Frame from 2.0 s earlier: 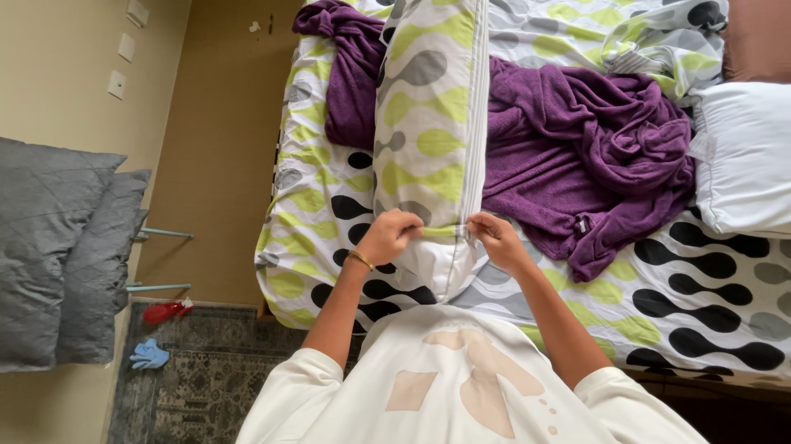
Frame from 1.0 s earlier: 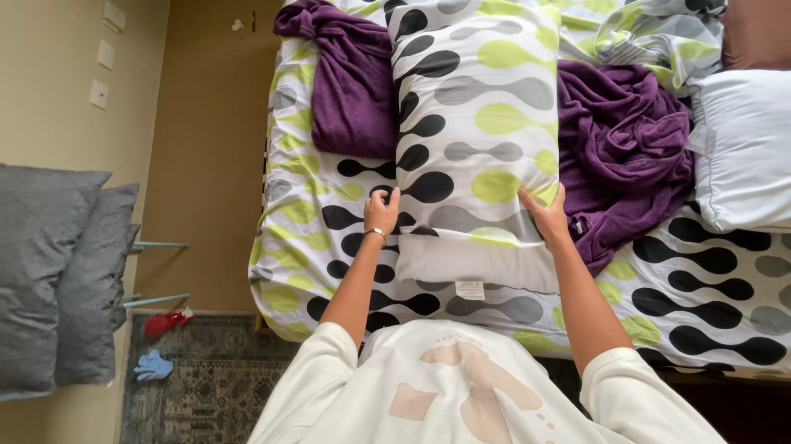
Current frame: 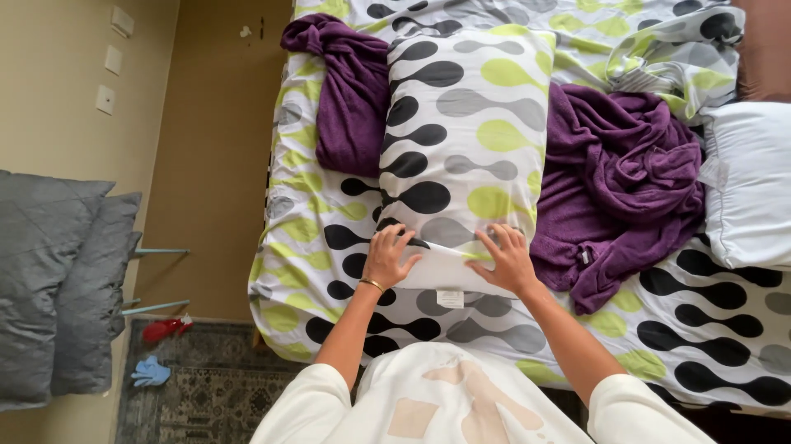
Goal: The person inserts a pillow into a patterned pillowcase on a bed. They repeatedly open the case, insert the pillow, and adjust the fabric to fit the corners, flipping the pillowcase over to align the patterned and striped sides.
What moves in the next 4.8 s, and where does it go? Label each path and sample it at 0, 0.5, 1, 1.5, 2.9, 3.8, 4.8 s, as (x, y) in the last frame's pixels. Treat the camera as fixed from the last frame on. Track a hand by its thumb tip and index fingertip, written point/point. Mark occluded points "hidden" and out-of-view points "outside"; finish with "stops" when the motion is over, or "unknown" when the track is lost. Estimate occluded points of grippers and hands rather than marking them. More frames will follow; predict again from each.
white pillow in patterned pillowcase: (465, 158) (462, 176) (473, 179) (469, 190) (458, 189) (453, 182) (425, 141)
left hand: (422, 254)/(413, 231) (418, 251)/(419, 252) (418, 264)/(424, 263) (415, 271)/(424, 270) (417, 284)/(414, 278) (367, 258)/(360, 254) (446, 218)/(436, 223)
right hand: (470, 262)/(475, 231) (482, 265)/(477, 262) (482, 272)/(478, 272) (476, 272)/(480, 277) (464, 295)/(461, 287) (491, 278)/(512, 260) (443, 250)/(452, 224)

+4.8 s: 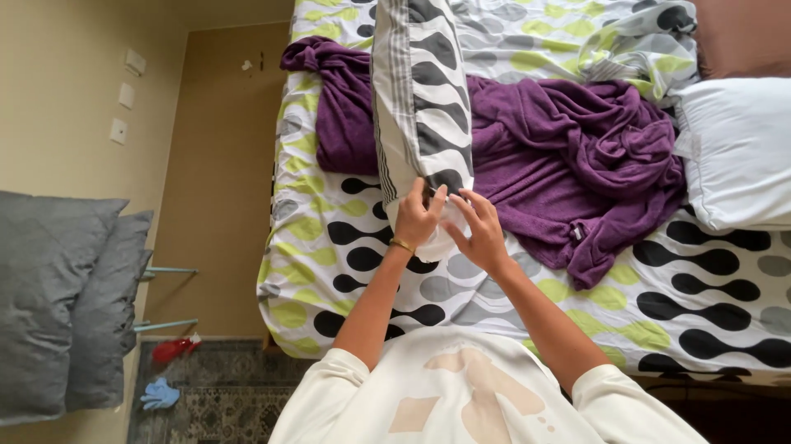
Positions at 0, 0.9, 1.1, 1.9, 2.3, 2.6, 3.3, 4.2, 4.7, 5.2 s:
white pillow in patterned pillowcase: (423, 117) (440, 128) (443, 134) (432, 157) (440, 148) (450, 157) (457, 171) (445, 181) (445, 180) (439, 177)
left hand: (445, 189)/(436, 196) (433, 209)/(434, 202) (438, 217)/(441, 211) (438, 260)/(433, 269) (438, 236)/(434, 240) (434, 258)/(434, 246) (441, 264)/(436, 279) (435, 301)/(419, 318) (438, 318)/(420, 330) (413, 304)/(418, 313)
right hand: (444, 222)/(450, 195) (459, 213)/(460, 204) (465, 222)/(463, 214) (465, 270)/(465, 278) (468, 253)/(461, 254) (470, 254)/(468, 263) (473, 265)/(473, 258) (465, 282)/(456, 287) (459, 299)/(456, 301) (472, 316)/(479, 323)

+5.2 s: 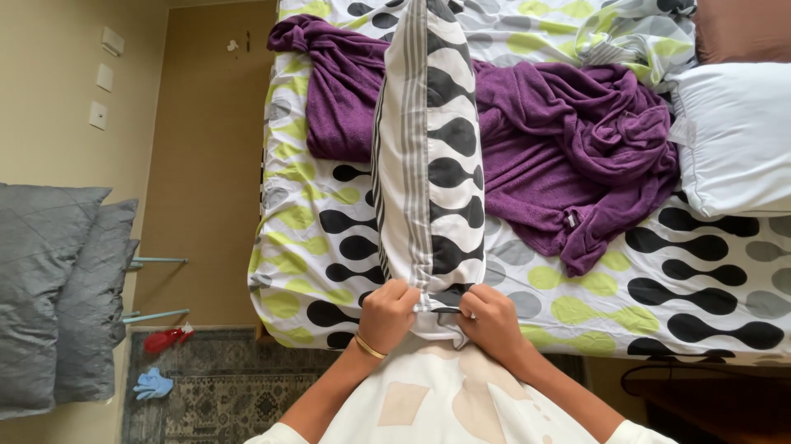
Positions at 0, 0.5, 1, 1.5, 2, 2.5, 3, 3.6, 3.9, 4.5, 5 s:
white pillow in patterned pillowcase: (428, 170) (425, 178) (421, 173) (436, 129) (436, 138) (444, 146) (428, 140) (421, 140) (434, 154) (434, 151) (442, 156)
left hand: (404, 298)/(409, 308) (417, 346)/(406, 342) (428, 165)/(412, 178) (349, 111)/(352, 118) (414, 230)/(409, 206) (418, 236)/(414, 234) (425, 254)/(424, 257) (411, 260)/(420, 263) (416, 287)/(423, 289) (425, 295)/(419, 293) (393, 221)/(372, 225)
right hand: (463, 309)/(470, 316) (463, 334)/(462, 329) (442, 211)/(452, 216) (405, 138)/(416, 147) (463, 224)/(460, 206) (469, 244)/(461, 245) (467, 255)/(461, 254) (464, 257)/(459, 259) (464, 256)/(458, 256) (465, 290)/(476, 298) (479, 222)/(487, 212)

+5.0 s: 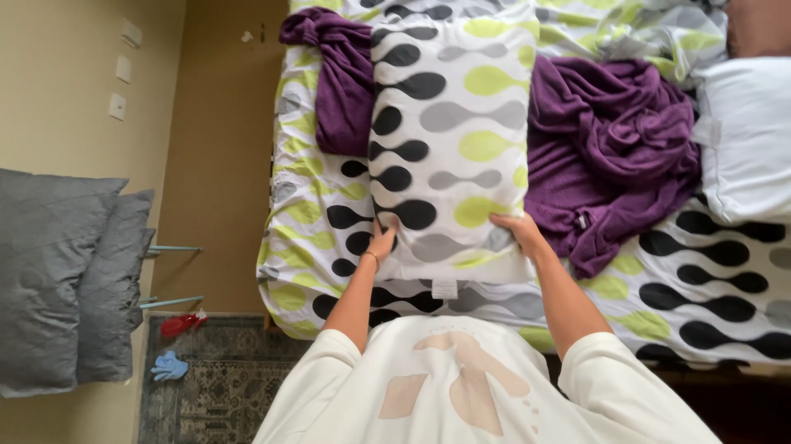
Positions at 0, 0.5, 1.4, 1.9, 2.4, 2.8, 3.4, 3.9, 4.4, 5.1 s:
white pillow in patterned pillowcase: (451, 148) (457, 123) (454, 131) (455, 143) (448, 154) (435, 157) (446, 167) stops
left hand: (399, 213)/(378, 216) (407, 201)/(404, 192) (443, 220)/(436, 215) (453, 258)/(440, 260) (434, 282)/(423, 280) (424, 254)/(417, 257) (440, 317)/(430, 312) (436, 338)/(417, 335) (434, 342)/(421, 338) (431, 176)/(395, 195)
right hand: (486, 217)/(495, 207) (419, 183)/(433, 169) (474, 213)/(475, 201) (482, 220)/(476, 214) (473, 242)/(469, 240) (472, 261)/(464, 261) (478, 275)/(474, 271) (479, 287)/(475, 292) (481, 294)/(477, 299) (486, 234)/(483, 238)

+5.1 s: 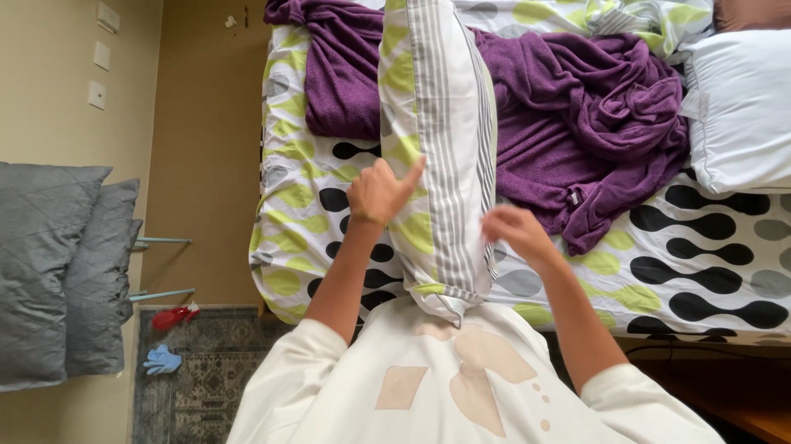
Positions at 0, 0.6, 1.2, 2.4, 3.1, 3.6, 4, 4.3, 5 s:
white pillow in patterned pillowcase: (439, 154) (450, 129) (418, 99) (426, 115) (429, 122) (432, 119) (431, 126) (425, 122) (436, 122)
left hand: (427, 163)/(391, 184) (401, 122)/(392, 117) (409, 203)/(408, 180) (399, 206)/(411, 204) (402, 240)/(412, 240) (397, 239)/(404, 236) (398, 219)/(404, 219) (402, 244)/(403, 248) (398, 235)/(405, 235)
right hand: (483, 220)/(480, 224) (490, 137)/(484, 156) (451, 189)/(449, 166) (462, 223)/(452, 224) (462, 212)/(450, 207) (464, 240)/(452, 236) (457, 242)/(446, 242) (460, 228)/(453, 226) (466, 246)/(464, 244)

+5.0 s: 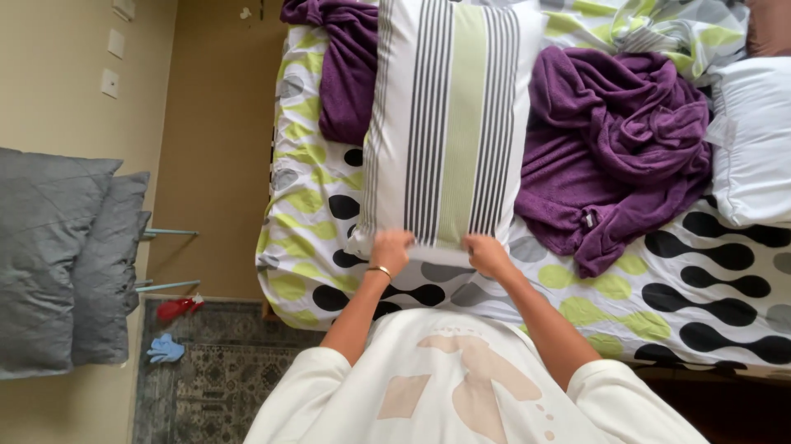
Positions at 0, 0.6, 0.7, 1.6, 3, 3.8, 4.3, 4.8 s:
white pillow in patterned pillowcase: (449, 130) (443, 133) (444, 133) (440, 125) (405, 125) (428, 143) (426, 155) (450, 166)
left hand: (406, 241)/(413, 242) (435, 250)/(440, 240) (459, 251)/(464, 235) (423, 193)/(416, 169) (380, 174)/(382, 171) (405, 215)/(414, 221) (394, 232)/(402, 240) (403, 244)/(411, 254)
right hand: (474, 255)/(473, 253) (465, 254)/(463, 253) (475, 244)/(477, 244) (434, 166)/(442, 179) (440, 195)/(435, 189) (480, 220)/(474, 221) (471, 252)/(468, 262) (488, 244)/(480, 251)

